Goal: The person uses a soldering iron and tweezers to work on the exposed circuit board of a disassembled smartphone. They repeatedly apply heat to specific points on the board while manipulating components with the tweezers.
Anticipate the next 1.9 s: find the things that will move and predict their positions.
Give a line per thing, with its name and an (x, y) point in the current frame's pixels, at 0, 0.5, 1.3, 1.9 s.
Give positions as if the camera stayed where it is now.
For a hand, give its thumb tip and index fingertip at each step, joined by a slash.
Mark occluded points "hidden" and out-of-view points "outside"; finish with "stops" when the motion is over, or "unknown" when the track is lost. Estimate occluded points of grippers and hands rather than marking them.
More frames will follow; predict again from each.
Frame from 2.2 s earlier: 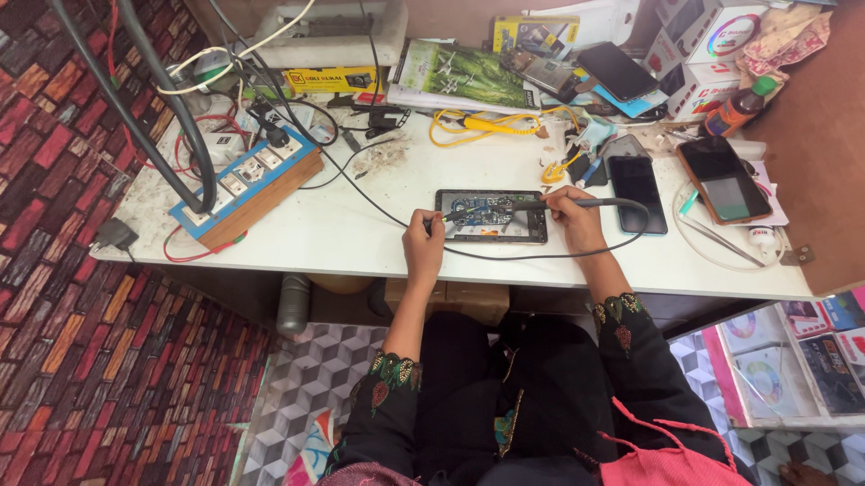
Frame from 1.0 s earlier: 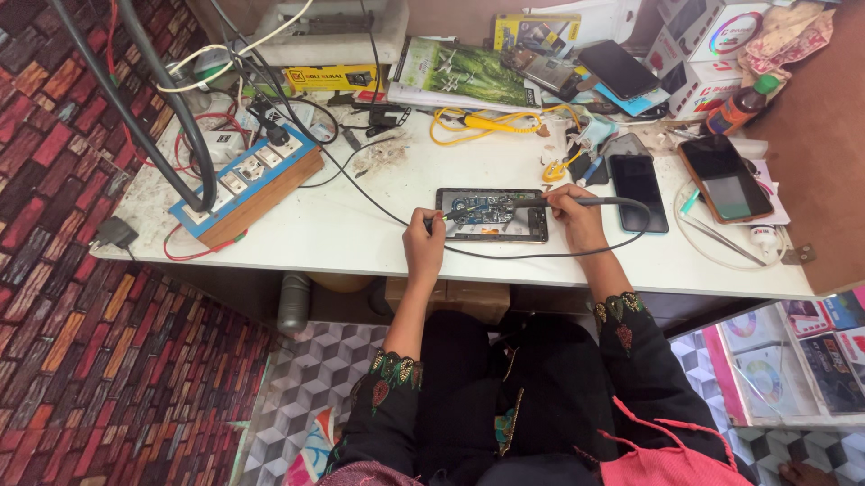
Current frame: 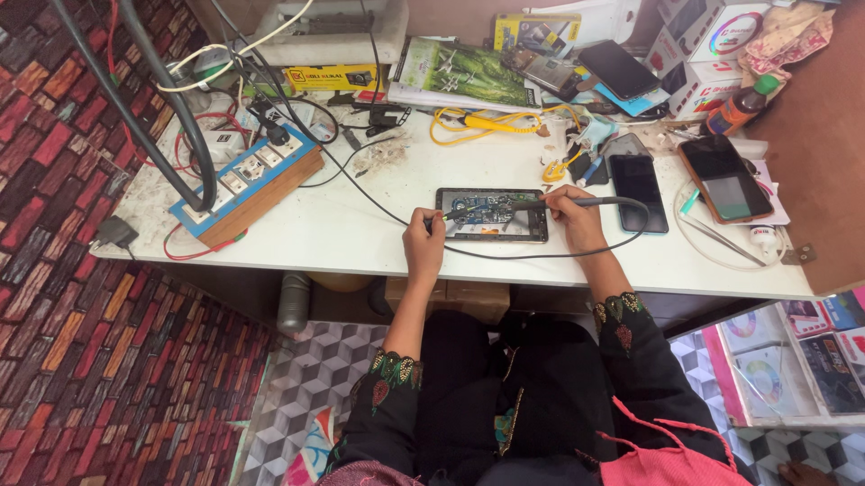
right hand: (552, 200)/(547, 201) (557, 193)/(551, 190) (535, 208)/(530, 194) (531, 213)/(525, 201)

